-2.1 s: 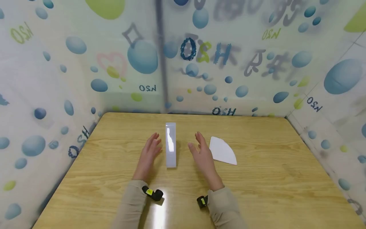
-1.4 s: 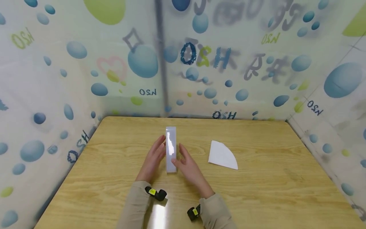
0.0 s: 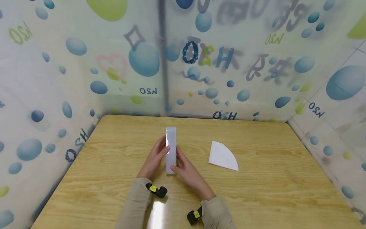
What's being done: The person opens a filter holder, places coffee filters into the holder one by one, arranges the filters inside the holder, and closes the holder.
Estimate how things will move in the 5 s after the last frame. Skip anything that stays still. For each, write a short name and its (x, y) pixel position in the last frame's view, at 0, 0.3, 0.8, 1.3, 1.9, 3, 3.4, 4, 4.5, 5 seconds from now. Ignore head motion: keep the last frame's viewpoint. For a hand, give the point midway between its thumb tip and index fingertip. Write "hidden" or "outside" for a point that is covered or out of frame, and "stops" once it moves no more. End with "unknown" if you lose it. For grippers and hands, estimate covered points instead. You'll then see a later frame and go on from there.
left hand: (165, 141) (164, 141) (164, 142) (165, 143) (164, 145) (163, 146) (162, 148) (162, 150) (163, 152) unknown
right hand: (170, 155) (170, 156) (170, 157) (171, 158) (170, 159) (176, 158) (176, 156) (179, 154) (179, 154) unknown

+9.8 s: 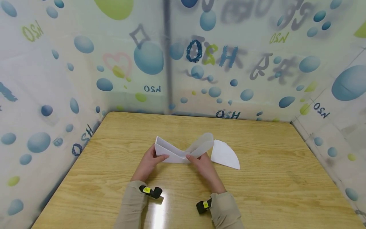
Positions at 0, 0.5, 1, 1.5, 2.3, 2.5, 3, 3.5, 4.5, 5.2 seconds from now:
right hand: (186, 152) (187, 155) (192, 155) (196, 152) (207, 144) (212, 142) (225, 143) (231, 147) (231, 155) (231, 155)

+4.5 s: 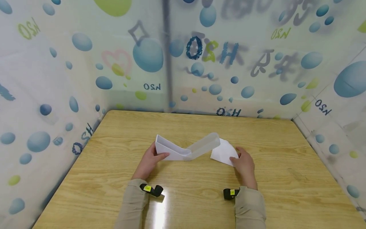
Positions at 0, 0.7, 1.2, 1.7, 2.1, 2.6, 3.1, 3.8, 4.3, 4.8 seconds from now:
white fan-shaped paper coffee filter: (224, 153) (225, 153) (225, 152) (225, 154) (226, 154) (224, 153) (225, 149) (228, 141) (229, 133) (231, 128)
right hand: (232, 153) (232, 153) (233, 153) (234, 151) (235, 151) (233, 152) (233, 151) (236, 145) (237, 140) (239, 136)

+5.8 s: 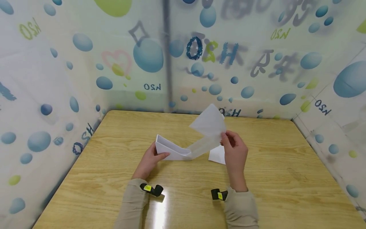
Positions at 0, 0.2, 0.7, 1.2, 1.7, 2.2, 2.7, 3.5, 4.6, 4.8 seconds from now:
white fan-shaped paper coffee filter: (210, 123) (205, 125) (190, 130) (182, 137) (179, 142) (174, 146) stops
right hand: (220, 133) (214, 134) (200, 138) (193, 141) (189, 144) (185, 149) (184, 150) stops

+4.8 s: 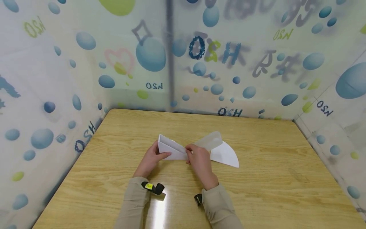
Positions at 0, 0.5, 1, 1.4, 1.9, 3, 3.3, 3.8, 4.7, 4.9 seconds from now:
right hand: (182, 149) (182, 148) (182, 145) (184, 142) (184, 142) (195, 138) (203, 134) (223, 130) (228, 138) (227, 140)

